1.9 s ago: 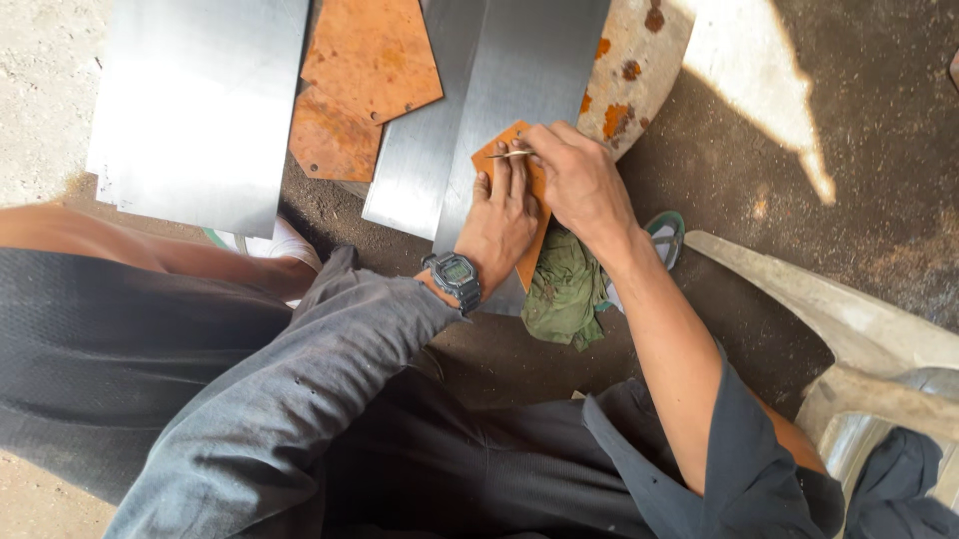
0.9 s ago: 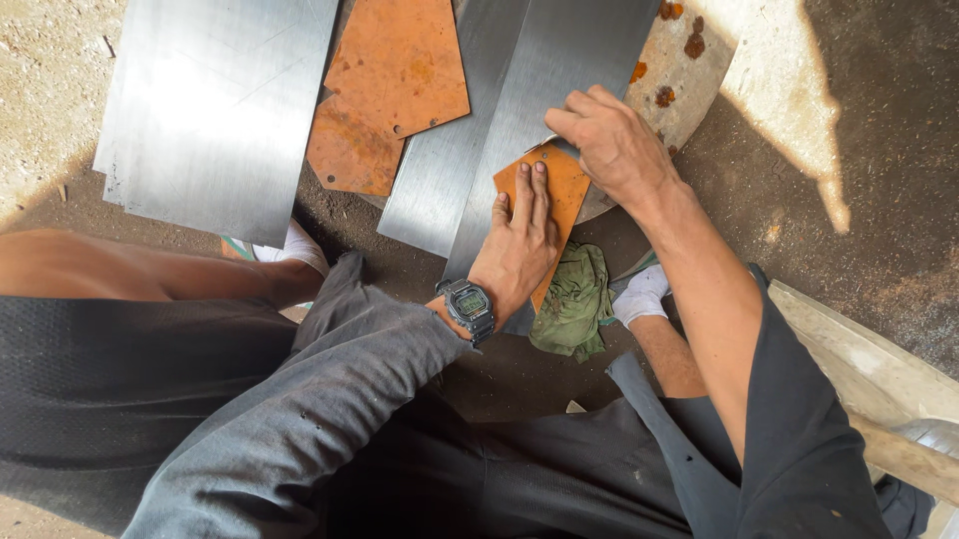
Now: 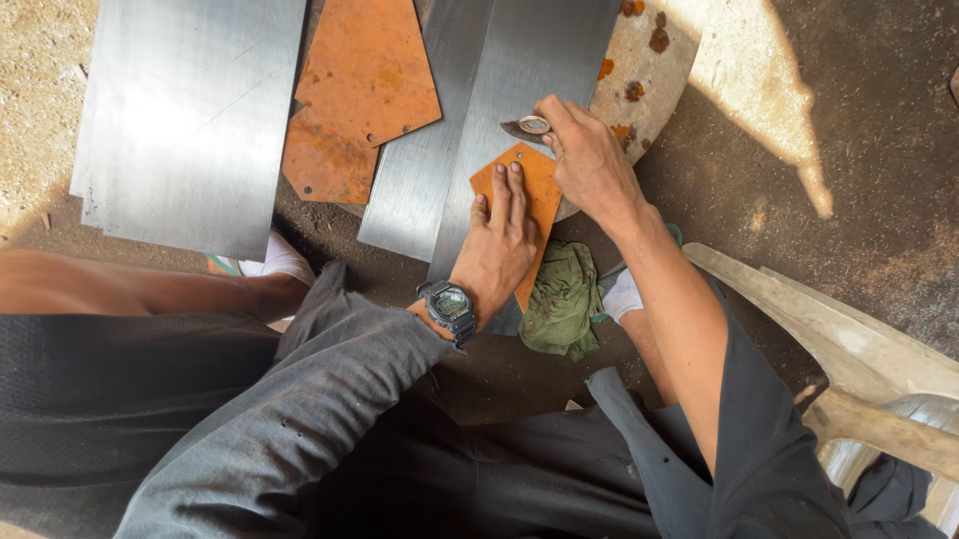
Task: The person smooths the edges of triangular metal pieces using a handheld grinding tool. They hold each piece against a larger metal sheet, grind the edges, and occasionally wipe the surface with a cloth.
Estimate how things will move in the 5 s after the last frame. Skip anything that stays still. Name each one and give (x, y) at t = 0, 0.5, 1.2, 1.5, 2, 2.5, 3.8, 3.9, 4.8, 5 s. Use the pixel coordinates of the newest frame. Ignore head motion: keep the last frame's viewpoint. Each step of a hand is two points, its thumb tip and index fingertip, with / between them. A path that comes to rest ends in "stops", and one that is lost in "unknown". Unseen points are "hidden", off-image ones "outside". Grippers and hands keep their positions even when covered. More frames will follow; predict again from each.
narrow orange kite-shaped template: (526, 205) (526, 207) (525, 207) (529, 213) (512, 273) (499, 351) (522, 167) stops
small metal hand tool with white ring: (530, 127) (574, 159) (574, 163) (604, 228) (539, 310) (527, 376) (600, 206) (590, 204) stops
long steel sheet: (535, 82) (535, 82) (535, 82) (535, 82) (535, 82) (521, 176) (526, 179) (525, 174) (523, 192) (523, 192)
left hand: (509, 240)/(516, 202) (510, 237)/(513, 199) (506, 239)/(511, 204) (508, 237)/(515, 199) (473, 296)/(501, 260) (470, 377)/(482, 354) (460, 198)/(480, 164) (471, 198)/(476, 174) (468, 214)/(491, 183) (466, 215)/(489, 182)
right hand: (551, 136)/(541, 121) (597, 170)/(589, 158) (593, 172)/(593, 167) (603, 244)/(590, 234) (517, 317)/(512, 312) (509, 389)/(510, 379) (550, 254)/(579, 203) (541, 251)/(571, 201) (545, 238)/(565, 199) (545, 238)/(564, 200)

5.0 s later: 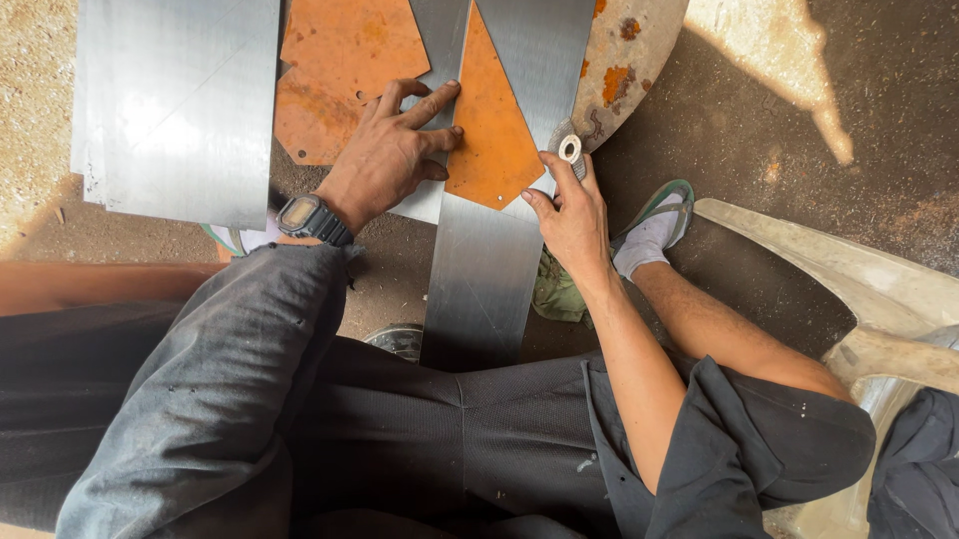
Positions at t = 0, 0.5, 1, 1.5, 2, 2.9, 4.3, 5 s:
small metal hand tool with white ring: (569, 148) (567, 149) (565, 149) (565, 148) (565, 147) (566, 147) (540, 165) (443, 209)
left hand: (440, 178)/(459, 141) (439, 177)/(458, 141) (438, 178)/(457, 142) (438, 177)/(457, 141) (439, 178)/(456, 142) (437, 176)/(458, 141) (446, 160)/(478, 127) (442, 165)/(468, 134)
right hand: (523, 196)/(539, 154) (521, 197)/(539, 156) (520, 198)/(538, 155) (520, 197)/(536, 154) (519, 196)/(536, 153) (520, 194)/(536, 152) (541, 192)/(544, 149) (473, 223)/(463, 215)

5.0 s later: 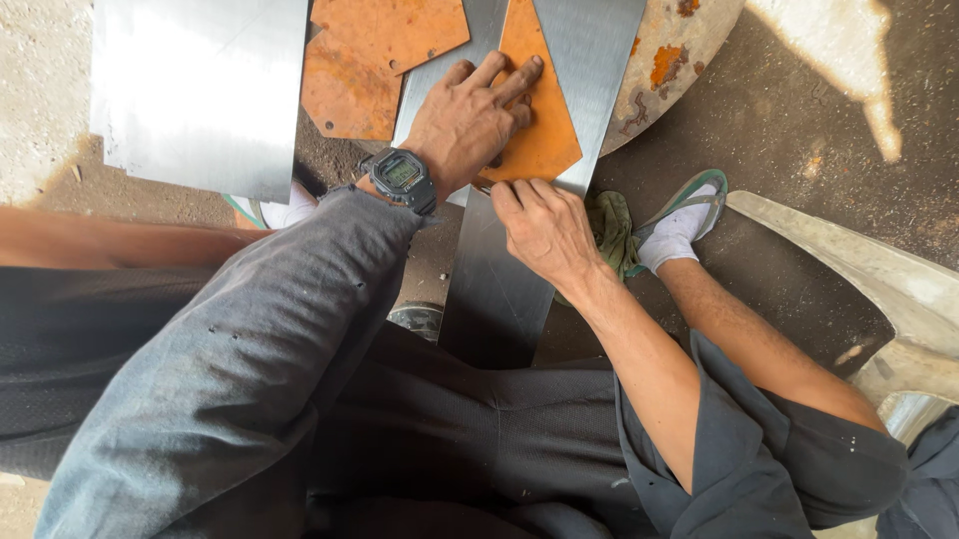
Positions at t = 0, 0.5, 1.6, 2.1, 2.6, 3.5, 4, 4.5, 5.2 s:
narrow orange kite-shaped template: (532, 105) (535, 107) (572, 110) (559, 105) (560, 112) (555, 99) (559, 85) (557, 54) (528, 34)
small metal hand tool with white ring: (489, 189) (506, 186) (632, 181) (603, 171) (593, 195) (565, 200) (636, 127) (589, 141) outside
right hand: (517, 205)/(509, 196) (540, 211)/(533, 205) (617, 197)/(638, 160) (586, 170)/(614, 145) (575, 199)/(604, 173) (550, 197)/(580, 174) (622, 146)/(648, 118) (585, 155)/(600, 154) outside

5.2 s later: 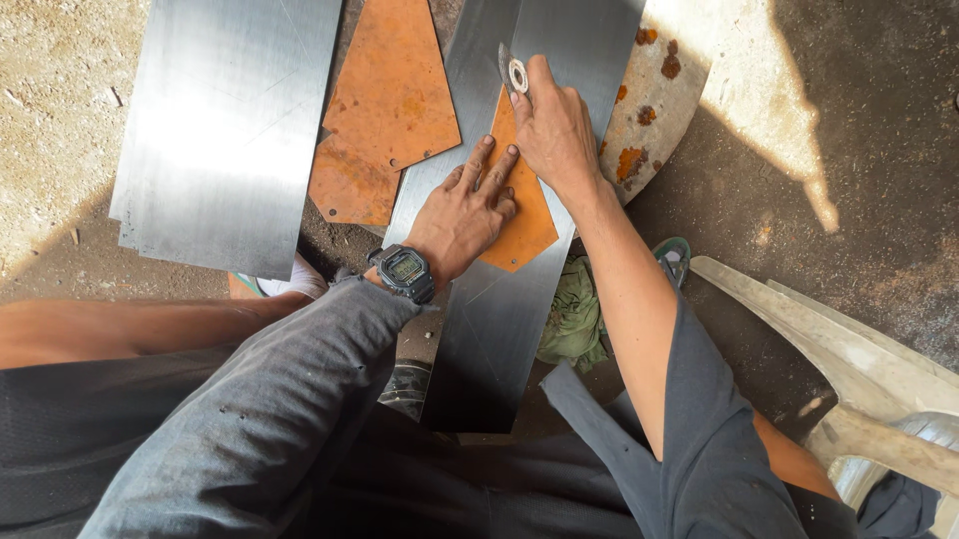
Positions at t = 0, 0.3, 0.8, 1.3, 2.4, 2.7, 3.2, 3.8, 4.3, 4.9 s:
narrow orange kite-shaped template: (514, 198) (525, 201) (563, 250) (585, 321) (673, 325) (658, 254) (658, 254) (658, 254) (658, 254) (535, 219)
small metal hand tool with white ring: (515, 73) (541, 147) (619, 291) (561, 331) (564, 316) (625, 297) (773, 251) outside (568, 305) (588, 324)
long steel sheet: (524, 207) (524, 207) (524, 207) (525, 201) (526, 191) (538, 191) (660, 166) (683, 138) (539, 134) (564, 155)
left hand: (480, 219)/(495, 207) (483, 218)/(502, 199) (479, 227)/(511, 202) (448, 256)/(492, 227) (454, 230)/(461, 225) (412, 174)/(394, 143) (697, 69)/(758, 32) (597, 136)/(575, 155) (484, 163)/(473, 165) (404, 213)/(413, 169)
right hand: (515, 91)/(529, 90) (539, 161)/(553, 157) (607, 307)/(616, 283) (545, 330)/(536, 322) (551, 313)/(546, 308) (544, 309)/(537, 297) (732, 278)/(745, 280) (920, 321)/(908, 301) (544, 316)/(549, 319) (567, 329)/(570, 333)

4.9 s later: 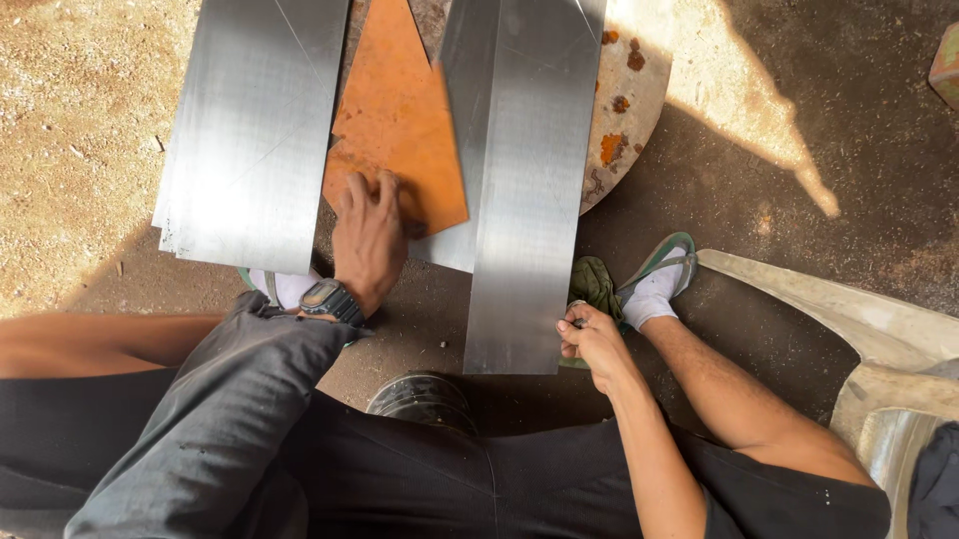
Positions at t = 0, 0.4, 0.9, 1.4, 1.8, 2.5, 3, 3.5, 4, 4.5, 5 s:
narrow orange kite-shaped template: (424, 165) (447, 183) (447, 183) (447, 183) (447, 183) (437, 167) (409, 179) (353, 142) stops
wide orange kite-shaped template: (384, 87) (390, 74) (384, 77) (343, 57) (477, 193) (478, 211) (482, 212) (483, 204) stops
small metal hand tool with white ring: (577, 317) hidden hidden hidden (584, 260) (556, 233) (561, 236) (562, 222) (568, 230) stops
long steel sheet: (535, 157) (533, 160) (553, 176) (503, 177) (498, 185) stops
left hand: (383, 221)/(387, 179) (390, 139)/(366, 110) (377, 139)/(339, 56) (285, 44)/(291, 48) (436, 209)/(441, 189) (395, 212)/(438, 176) (371, 165)/(384, 160) (442, 240)/(465, 179) (441, 257)/(458, 197) stops
right hand: (556, 324)/(560, 328) (552, 300)/(557, 297) (593, 312)/(578, 321) (506, 328)/(491, 324) (569, 283)/(559, 258) (502, 284)/(531, 238) (503, 283)/(528, 238) (514, 272)/(532, 230) (517, 271)/(536, 242) stops

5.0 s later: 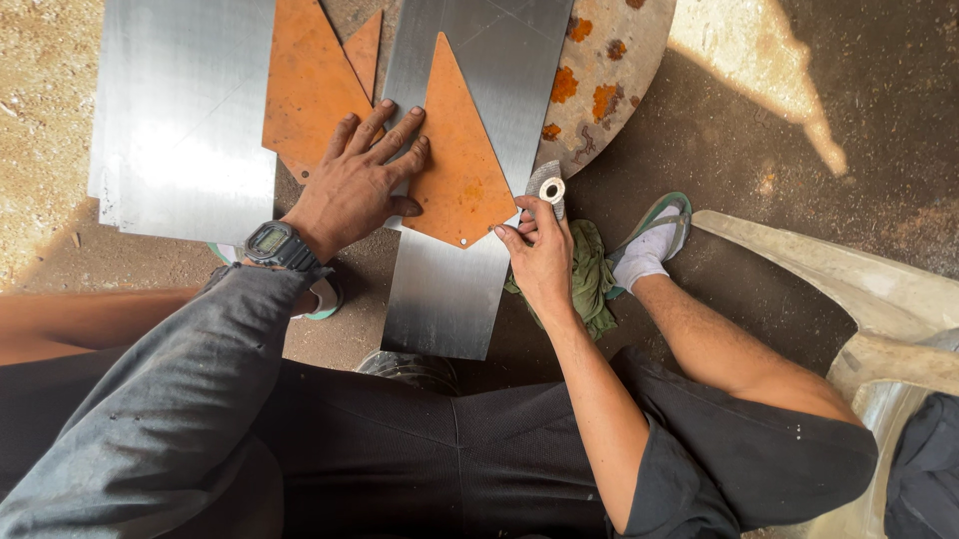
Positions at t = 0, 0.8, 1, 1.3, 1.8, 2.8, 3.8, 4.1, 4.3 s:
left hand: (415, 217)/(429, 147) (414, 210)/(433, 150) (412, 210)/(432, 150) (414, 208)/(433, 148) (411, 207)/(431, 151) (405, 211)/(424, 153) (405, 207)/(423, 153) (403, 209)/(422, 153) (396, 185)/(428, 149)

